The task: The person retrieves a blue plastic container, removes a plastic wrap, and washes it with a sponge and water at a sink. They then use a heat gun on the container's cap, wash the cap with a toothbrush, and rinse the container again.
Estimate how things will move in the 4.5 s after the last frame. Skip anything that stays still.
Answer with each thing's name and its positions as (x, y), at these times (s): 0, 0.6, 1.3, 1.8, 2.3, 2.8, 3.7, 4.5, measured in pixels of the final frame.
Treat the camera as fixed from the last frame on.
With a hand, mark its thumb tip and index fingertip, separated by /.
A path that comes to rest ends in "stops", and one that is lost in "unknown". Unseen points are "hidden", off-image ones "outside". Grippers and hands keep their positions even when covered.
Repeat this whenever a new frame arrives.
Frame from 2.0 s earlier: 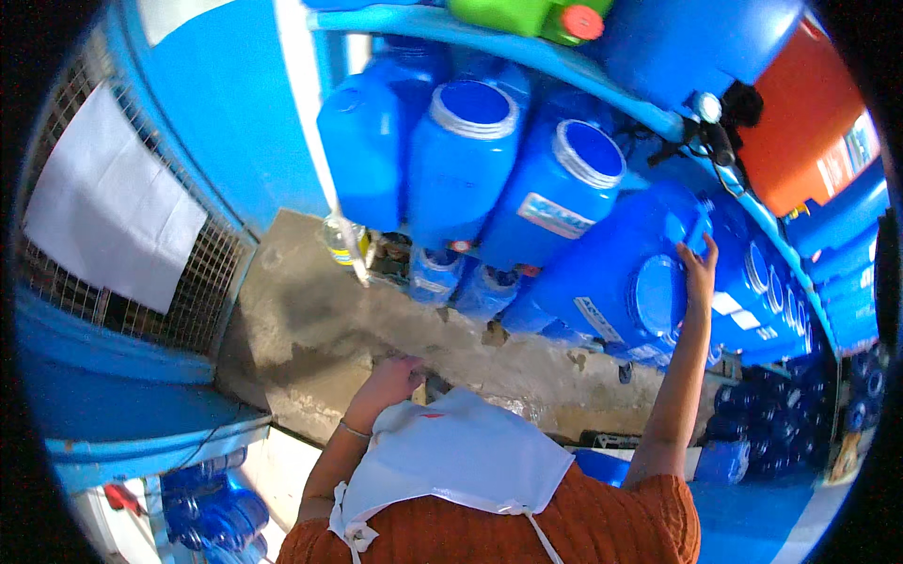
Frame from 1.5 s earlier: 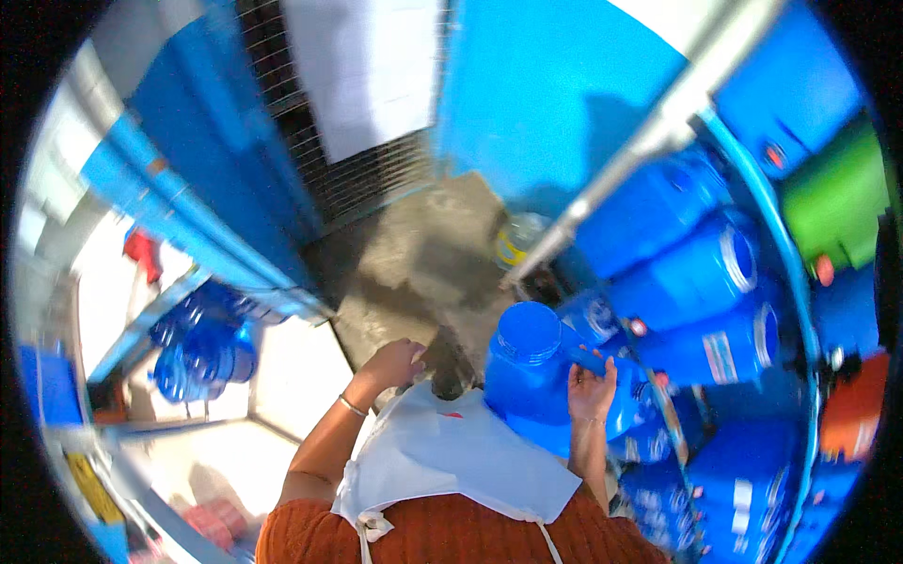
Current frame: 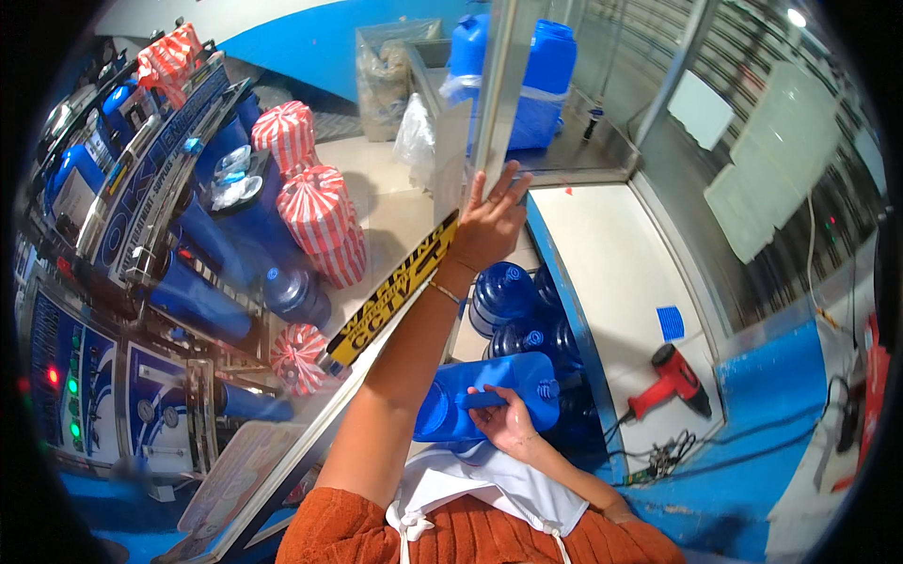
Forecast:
blue plastic water container: (487, 399) (418, 289) (318, 108) (258, 92) (229, 123) (220, 154) (193, 221) (204, 198)
metal-framed glass door: (360, 352) (272, 215) (174, 266) (262, 407) (382, 411) (347, 557) stops
left hand: (519, 209)/(519, 210) (369, 160)/(369, 159) (268, 164)/(266, 156) (276, 176)/(257, 184) (372, 257)/(380, 266) (299, 264)/(294, 276) (210, 276)/(208, 286) (218, 256)/(219, 261)
right hand: (495, 388)/(485, 387) (419, 275)/(416, 274) (325, 92)/(321, 86) (270, 71)/(259, 69) (238, 94)/(214, 102) (223, 113)/(202, 127) (181, 167)/(175, 170) (195, 153)/(192, 153)

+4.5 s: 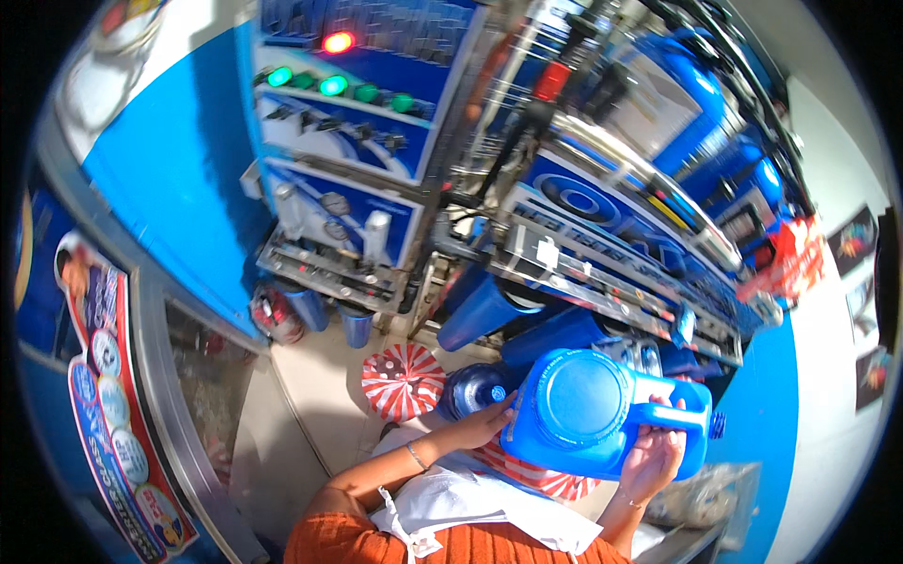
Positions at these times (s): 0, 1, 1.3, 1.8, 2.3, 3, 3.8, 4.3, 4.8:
blue plastic water container: (604, 416) (712, 551) (734, 561) outside outside outside outside outside outside
blue pipe spout: hidden hidden hidden (726, 547) (726, 547) outside outside stops
left hand: (514, 412)/(515, 392) (660, 527)/(658, 529) (685, 542)/(681, 545) (709, 532)/(708, 537) (717, 540)/(717, 544) outside outside outside outside
right hand: (674, 437)/(681, 400) outside outside outside outside outside outside outside outside

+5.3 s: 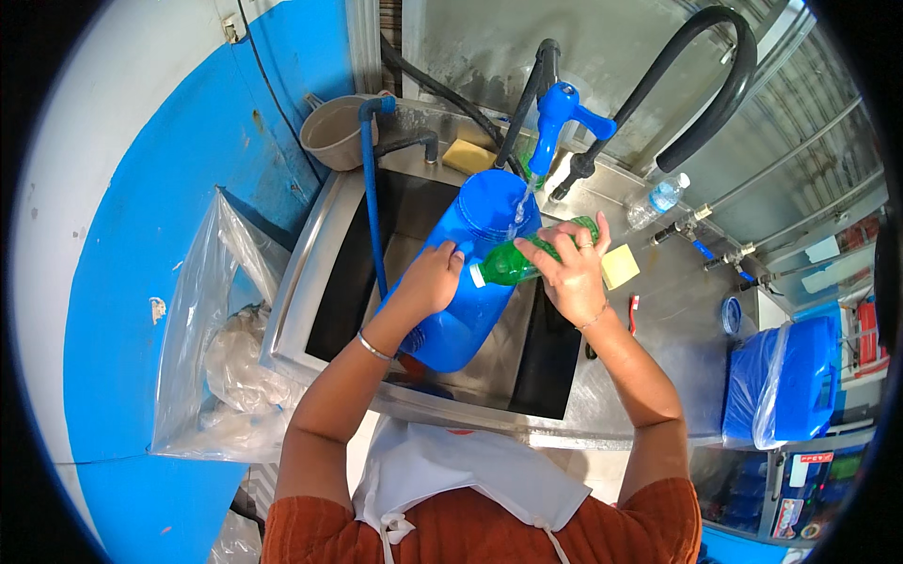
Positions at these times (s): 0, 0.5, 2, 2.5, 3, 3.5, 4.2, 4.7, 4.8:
blue plastic water container: (463, 275) (459, 281) (464, 274) (409, 262) (412, 255) (448, 267) (434, 266) (422, 262) (418, 263)
green dish soap bottle: (533, 254) (582, 230) (619, 199) stops
yellow sponge: (618, 266) (618, 266) (421, 267) (454, 241) (470, 232) (535, 224) (395, 318) (401, 308) (444, 235)
left hand: (458, 251)/(451, 249) (442, 272)/(435, 262) (482, 258)/(463, 240) (379, 230)/(365, 229) (376, 228)/(362, 227) (427, 266)/(418, 248) (416, 200)/(405, 209) (387, 195)/(377, 210) (388, 195)/(377, 210)
right hand: (534, 270)/(514, 253) (567, 239)/(588, 217) (448, 297)/(431, 268) (458, 257)/(463, 235) (463, 248)/(477, 229) (533, 239)/(528, 234) (404, 330)/(398, 299) (413, 311)/(423, 281) (446, 261)/(454, 235)

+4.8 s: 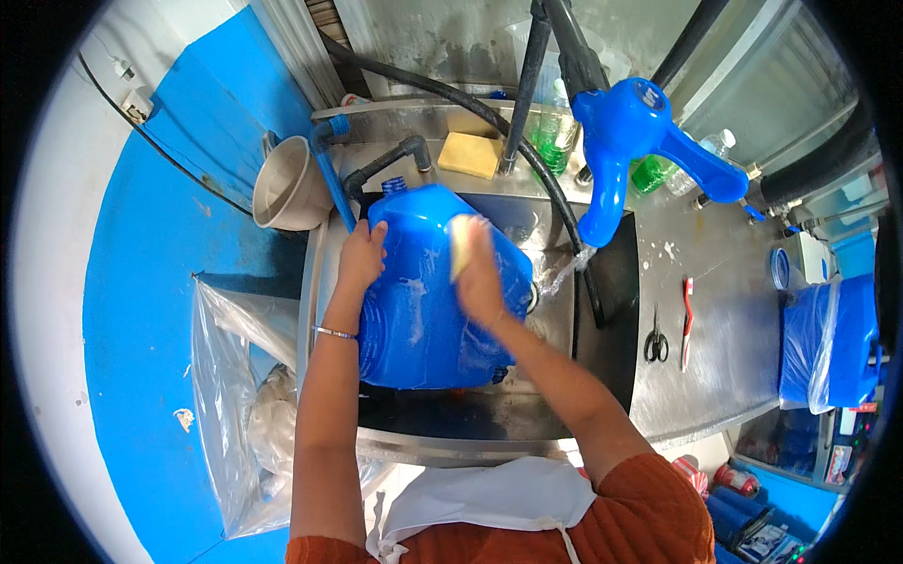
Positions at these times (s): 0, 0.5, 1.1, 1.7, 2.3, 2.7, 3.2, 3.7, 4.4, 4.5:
blue plastic water container: (440, 289) (439, 289) (454, 310) (465, 336) (482, 308) (487, 282) (473, 280) (460, 280) (444, 278) (444, 278)
yellow sponge: (461, 245) (449, 259) (468, 224) (532, 243) (598, 264) (511, 336) (518, 300) (539, 272) (669, 273) (669, 273)
blue faucet lever: (703, 164) (703, 164) (703, 164) (703, 164) (703, 164) (703, 164) (703, 164) (703, 164) (703, 164) (532, 67)
left hand: (384, 221)/(378, 239) (383, 222)/(376, 229) (458, 251)/(437, 245) (500, 339)/(480, 314) (532, 318)/(527, 295) (490, 284)/(479, 254) (453, 259)/(438, 247) (403, 255)/(400, 248) (498, 231)/(508, 232) (507, 226)/(517, 230)
right hand: (471, 278)/(473, 245) (458, 287)/(464, 254) (472, 234)/(466, 215) (517, 250)/(504, 259) (606, 262)/(596, 265) (503, 362)/(498, 342) (517, 335)/(511, 313) (557, 284)/(559, 278) (620, 142)/(614, 90) (664, 111)/(623, 61)

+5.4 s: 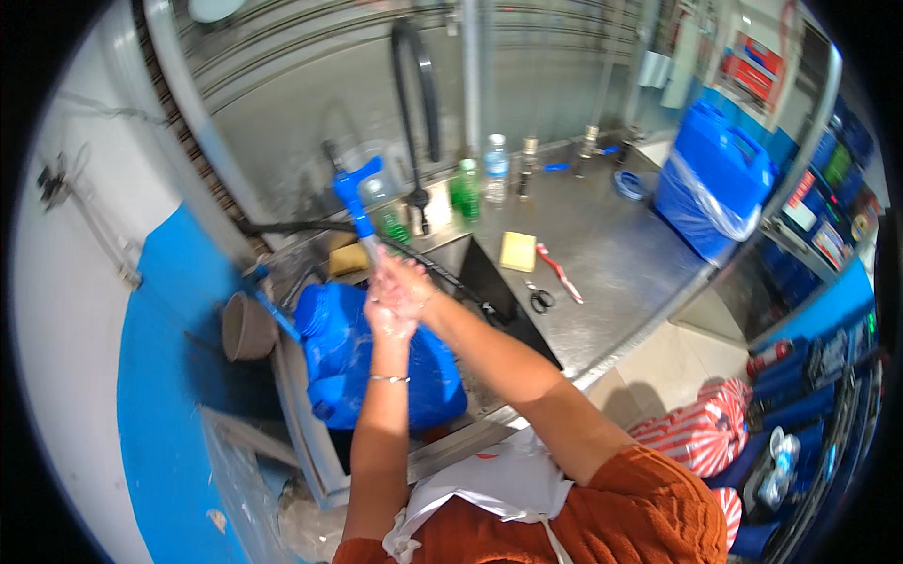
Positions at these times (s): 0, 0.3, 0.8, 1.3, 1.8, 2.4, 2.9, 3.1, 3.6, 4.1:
blue faucet lever: (364, 171) (364, 171) (355, 181) (346, 191) (346, 191) hidden hidden hidden hidden hidden
clear plastic wrap: (703, 206) (703, 206) (703, 206) (703, 206) (699, 211) (689, 226) (672, 241) stops
left hand: (372, 274)/(388, 269) (376, 266)/(389, 264) (390, 258)/(406, 250) (487, 309)/(480, 321) (626, 319)/(624, 307) (675, 289)/(676, 289) (707, 274)/(708, 275) (712, 276)/(712, 278) (745, 320)/(746, 322) (743, 342)/(743, 345)
right hand: (379, 249)/(379, 272) (350, 260)/(367, 277) (369, 215)/(376, 159) (549, 296)/(538, 274) (723, 234)/(740, 214) (736, 239)/(742, 223) (723, 259)/(723, 247) (723, 275)/(722, 261) (770, 387)/(775, 383) (780, 493)/(777, 496)

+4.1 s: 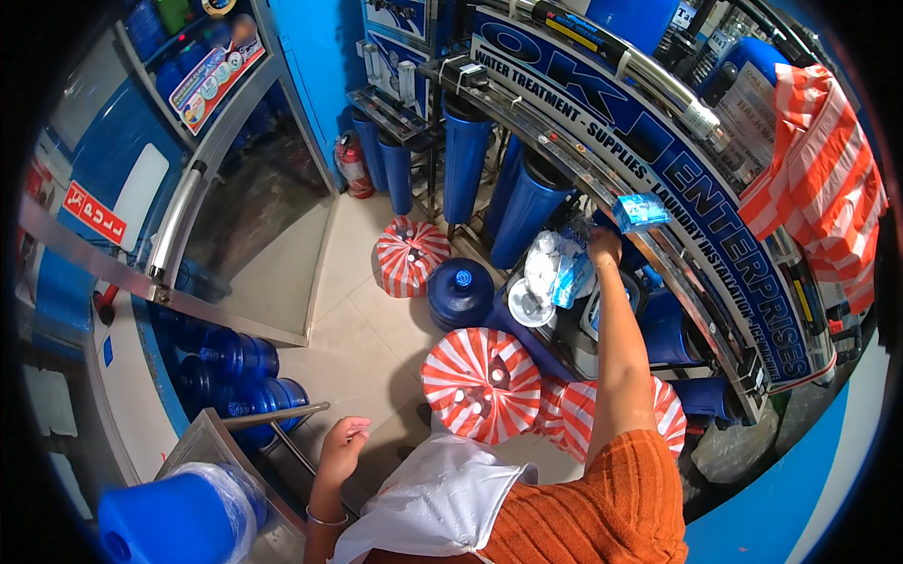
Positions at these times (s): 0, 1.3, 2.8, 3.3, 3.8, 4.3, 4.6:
blue printed cap seal: hidden hidden (445, 315) (228, 440) (90, 493) hidden hidden
left hand: (366, 433)/(367, 422) (396, 423)/(395, 412) (396, 382)/(389, 356) (230, 453)/(219, 446) outside unknown
right hand: (593, 235)/(592, 235) (580, 252)/(584, 247) (464, 302)/(446, 287) (218, 447)/(192, 432) unknown

